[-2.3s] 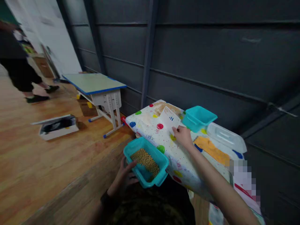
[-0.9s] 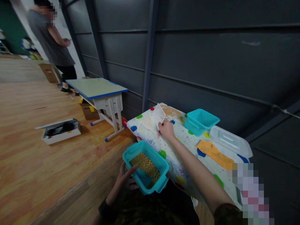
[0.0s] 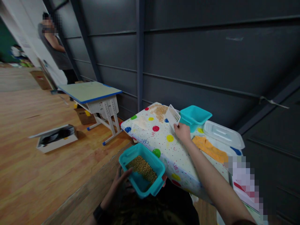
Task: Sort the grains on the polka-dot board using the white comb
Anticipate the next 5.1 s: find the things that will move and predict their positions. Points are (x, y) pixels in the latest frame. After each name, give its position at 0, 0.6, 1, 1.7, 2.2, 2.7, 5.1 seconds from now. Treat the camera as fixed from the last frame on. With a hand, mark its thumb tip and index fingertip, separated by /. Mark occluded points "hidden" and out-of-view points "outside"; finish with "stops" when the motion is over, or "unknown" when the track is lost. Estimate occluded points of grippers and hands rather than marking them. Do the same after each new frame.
white slotted plastic comb: (172, 117) (166, 116) (165, 116) (161, 117) (166, 122) (167, 124) (168, 126)
right hand: (175, 124)/(175, 128) (173, 124)/(174, 127) (174, 123)/(173, 126) (169, 120)/(167, 120) (174, 125)/(170, 124) (175, 126)/(171, 126) (175, 127)/(174, 128)

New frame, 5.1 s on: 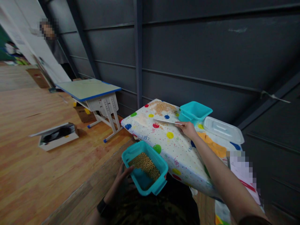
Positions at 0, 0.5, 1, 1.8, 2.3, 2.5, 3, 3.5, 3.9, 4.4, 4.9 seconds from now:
white slotted plastic comb: (168, 122) (170, 129) (169, 134) (178, 139) (176, 142) (174, 146) (173, 148) (168, 140) (168, 142) (169, 141) (170, 135)
right hand: (175, 124)/(174, 124) (181, 132)/(177, 131) (185, 141)/(178, 136) (194, 150)/(191, 148) (192, 152)/(189, 149) (188, 157)/(184, 153) (187, 160)/(181, 158) (184, 151)/(178, 146) (182, 150)/(177, 148) (181, 150)/(178, 154) (180, 142)/(181, 151)

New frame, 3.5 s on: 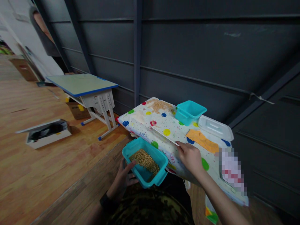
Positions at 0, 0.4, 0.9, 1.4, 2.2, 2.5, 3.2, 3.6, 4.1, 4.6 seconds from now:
white slotted plastic comb: (165, 137) (165, 138) (166, 138) (167, 132) (170, 128) (168, 129) (171, 130) stops
right hand: (180, 147)/(175, 142) (178, 146)/(173, 144) (177, 146)/(174, 150) (177, 138)/(177, 147) (179, 136)/(181, 147) (177, 136)/(181, 147) (180, 136)/(185, 148) (179, 136)/(185, 148) (179, 137)/(184, 149) (178, 137)/(183, 149)

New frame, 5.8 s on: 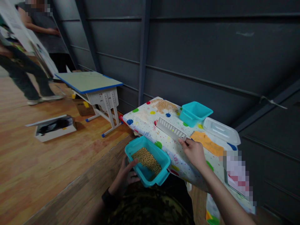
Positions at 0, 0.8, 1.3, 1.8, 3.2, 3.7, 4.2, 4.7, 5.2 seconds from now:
white slotted plastic comb: (170, 130) (175, 138) (166, 121) (163, 123) (161, 128) (167, 130) (169, 129) (170, 130) (170, 132)
teal container with soybeans: (148, 161) (147, 161) (146, 160) (146, 160) (143, 157) (144, 157) (145, 158) stops
right hand: (179, 137)/(182, 149) (185, 147)/(191, 161) (172, 131)/(173, 138) (170, 131)/(171, 138) (170, 136)/(175, 146) (177, 137)/(181, 149) (177, 136)/(182, 147) (179, 138)/(184, 148) (179, 137)/(184, 148)

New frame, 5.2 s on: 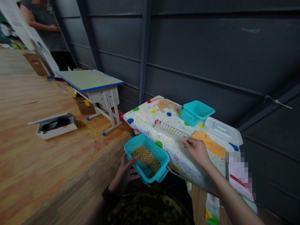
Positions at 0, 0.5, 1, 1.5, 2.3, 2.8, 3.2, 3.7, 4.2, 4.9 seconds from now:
white slotted plastic comb: (171, 131) (174, 138) (170, 125) (171, 125) (171, 125) (174, 131) (174, 138) (182, 136) (172, 119) (165, 114)
right hand: (180, 136)/(185, 148) (184, 145)/(191, 160) (179, 133)/(183, 142) (179, 133)/(184, 142) (180, 134)/(184, 142) (183, 137)/(188, 148) (184, 146)/(189, 158) (189, 146)/(195, 160) (176, 129)/(176, 133) (164, 124)/(164, 128)

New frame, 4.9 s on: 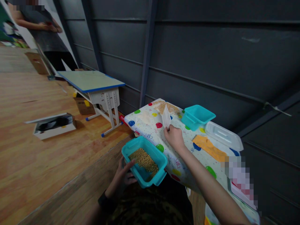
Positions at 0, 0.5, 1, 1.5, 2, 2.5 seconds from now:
white slotted plastic comb: (166, 117) (155, 117) (169, 125) (160, 122) (157, 113) (162, 114)
right hand: (166, 128)/(165, 131) (156, 126)/(156, 128) (175, 132)/(179, 136) (167, 129)/(171, 130) (162, 120)/(166, 120) (164, 123)/(164, 127)

